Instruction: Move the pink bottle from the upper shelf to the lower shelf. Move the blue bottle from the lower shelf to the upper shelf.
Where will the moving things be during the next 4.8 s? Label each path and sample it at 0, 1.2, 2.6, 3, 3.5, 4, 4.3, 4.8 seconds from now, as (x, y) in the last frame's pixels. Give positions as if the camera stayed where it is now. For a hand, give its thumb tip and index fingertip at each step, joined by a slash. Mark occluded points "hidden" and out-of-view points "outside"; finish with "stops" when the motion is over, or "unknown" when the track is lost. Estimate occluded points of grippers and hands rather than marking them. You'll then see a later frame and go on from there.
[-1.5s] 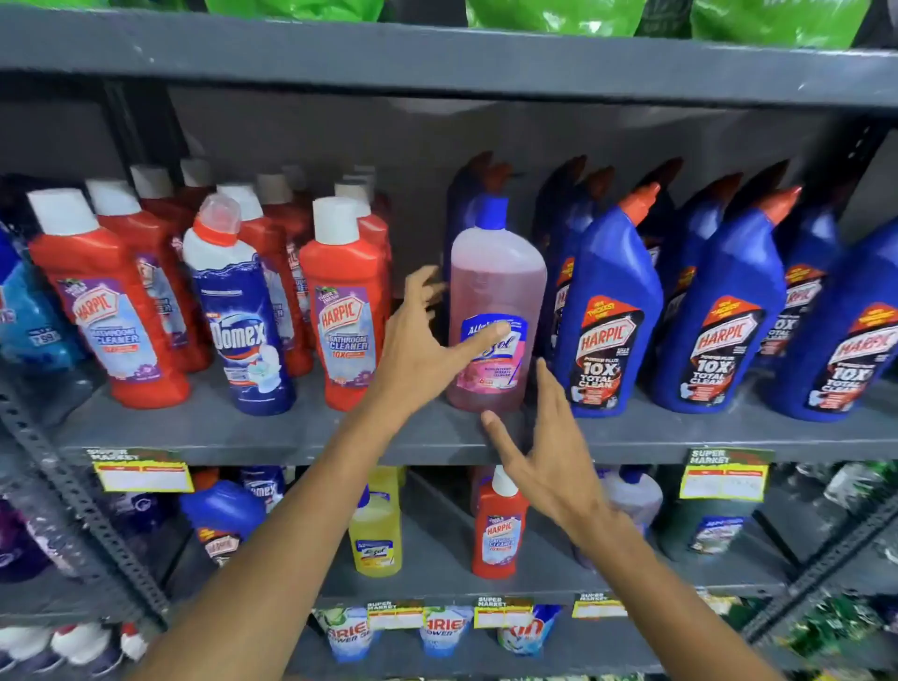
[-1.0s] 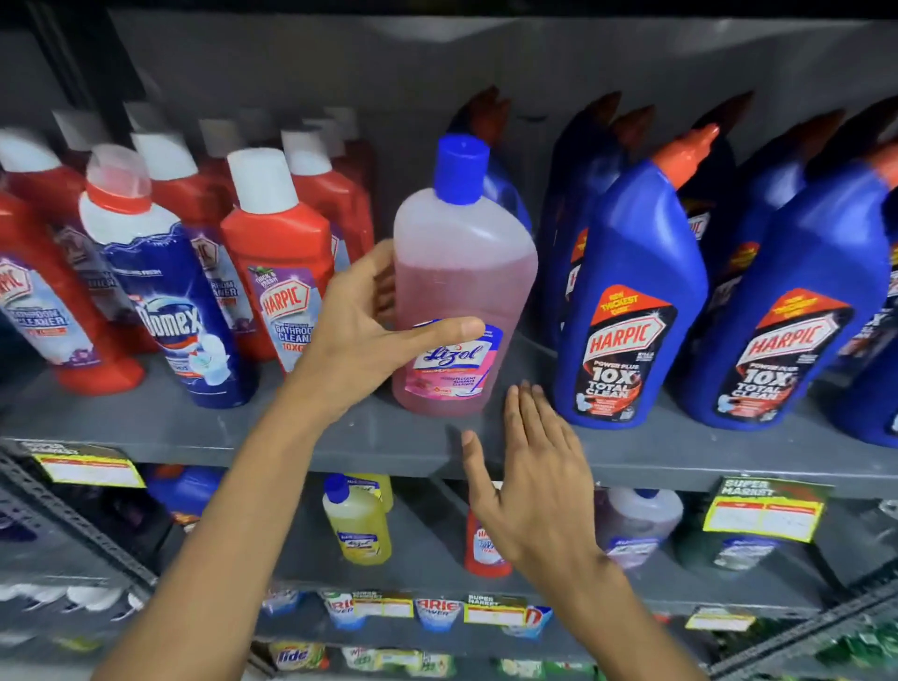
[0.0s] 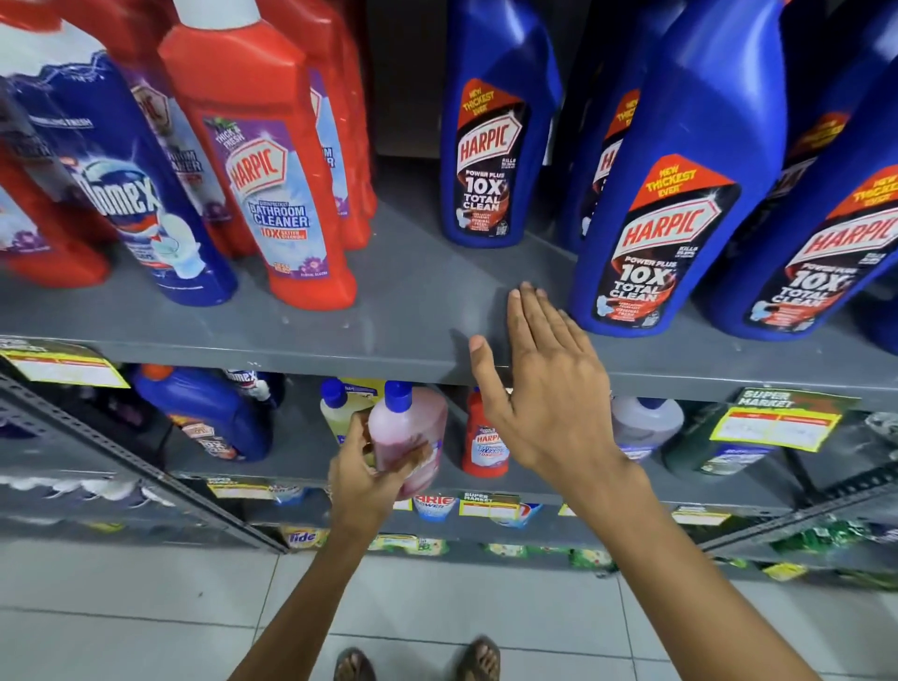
pink Lizol bottle with blue cap: (408, 438) (422, 426) stops
blue Harpic bottle with orange cap: (208, 414) (208, 414) (208, 414) (208, 414) (213, 418) (149, 462) (138, 446) (379, 186)
left hand: (431, 451)/(391, 417) (429, 447)/(391, 409) (375, 511)/(361, 510) (228, 488)/(198, 474) (220, 448)/(209, 423) (178, 488)/(173, 454) (185, 516)/(189, 448) (410, 314)/(370, 215)
right hand: (484, 342)/(525, 293) (485, 340)/(526, 293) (435, 497)/(431, 448) (277, 505)/(298, 452) (267, 463)/(291, 422) (282, 477)/(285, 439) (330, 449)/(316, 405) (511, 356)/(539, 316)

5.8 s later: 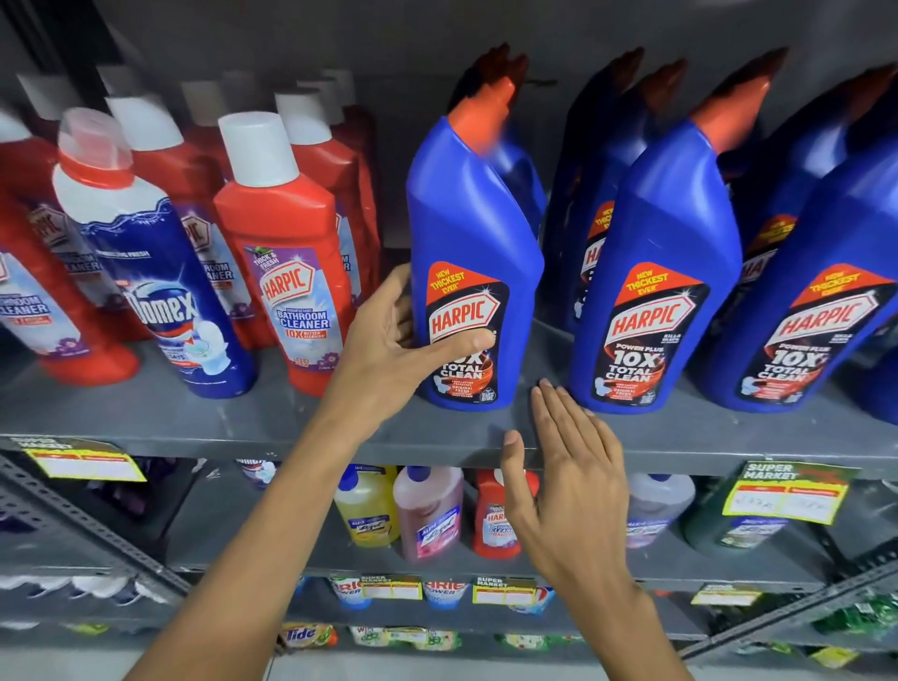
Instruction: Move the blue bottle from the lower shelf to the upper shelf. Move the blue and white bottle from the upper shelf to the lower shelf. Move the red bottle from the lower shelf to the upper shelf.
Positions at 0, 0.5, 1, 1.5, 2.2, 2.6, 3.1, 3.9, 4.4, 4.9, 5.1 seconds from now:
blue and white Domex bottle: (152, 270) (152, 270) (173, 271) outside (218, 512) (217, 503) stops
red Harpic bottle with white cap: (498, 515) (498, 515) (498, 515) (498, 515) (498, 515) (498, 515) (498, 515) (498, 515) (501, 513) (443, 543) (321, 496)
left hand: (483, 338)/(451, 270) (320, 410)/(292, 387) (211, 339)/(174, 286) (60, 542)/outside (231, 548)/(218, 501) (231, 537)/(218, 498) (236, 558)/(215, 520) (513, 545)/(471, 495) (509, 529)/(475, 490) (461, 562)/(430, 501) (332, 537)/(317, 477)
right hand: (519, 436)/(542, 395) (422, 464)/(432, 409) (219, 435)/(259, 386) (232, 432)/(264, 387) (228, 432)/(263, 383) (227, 432)/(262, 382) (223, 437)/(247, 389) (548, 577)/(566, 537) (537, 553)/(549, 516) (506, 577)/(502, 547) (430, 552)/(423, 519)

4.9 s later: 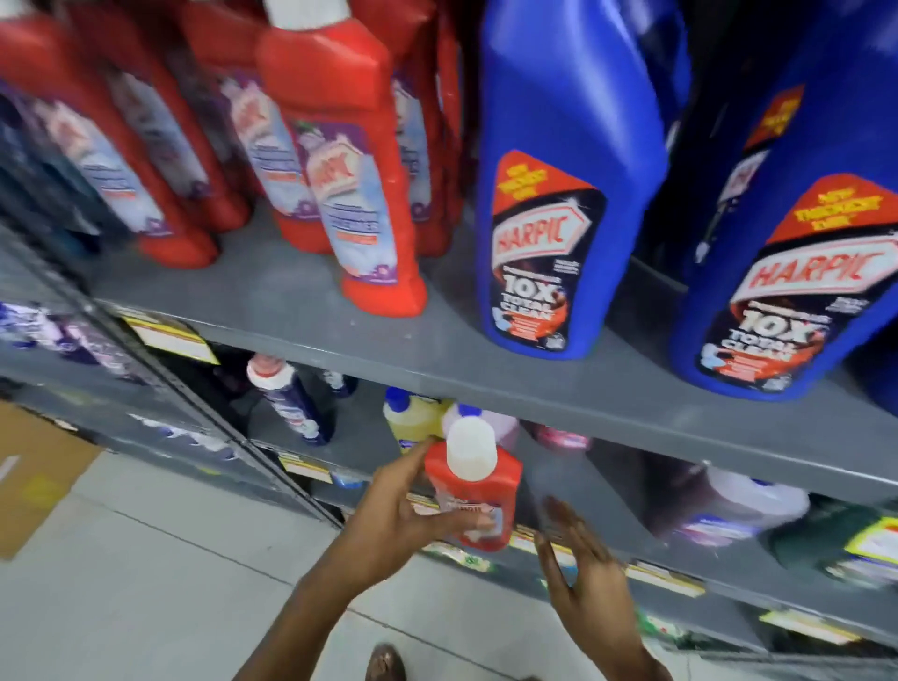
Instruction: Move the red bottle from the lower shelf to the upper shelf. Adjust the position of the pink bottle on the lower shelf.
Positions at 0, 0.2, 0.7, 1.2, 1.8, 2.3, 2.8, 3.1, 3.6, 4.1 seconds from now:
pink Lizol bottle with blue cap: (484, 423) (484, 423) (484, 423) (484, 423) (484, 423) (484, 423) (484, 423) (484, 453) (537, 463) (548, 464)
red Harpic bottle with white cap: (474, 489) (353, 414) (189, 164) (204, 154) (209, 152) (248, 250) stops
left hand: (487, 513)/(469, 443) (353, 457)/(348, 394) (183, 191)/(168, 124) (188, 171)/(177, 104) (195, 183)/(185, 123) (307, 443)/(295, 435) (485, 456)/(455, 418) (489, 444)/(456, 445) (535, 461)/(525, 429) (538, 461)/(532, 419)
right hand: (542, 534)/(543, 504) (458, 494)/(456, 460) (290, 350)/(301, 310) (294, 338)/(312, 304) (287, 336)/(309, 301) (425, 474)/(425, 450) (564, 519)/(591, 489) (573, 520)/(599, 492) stops

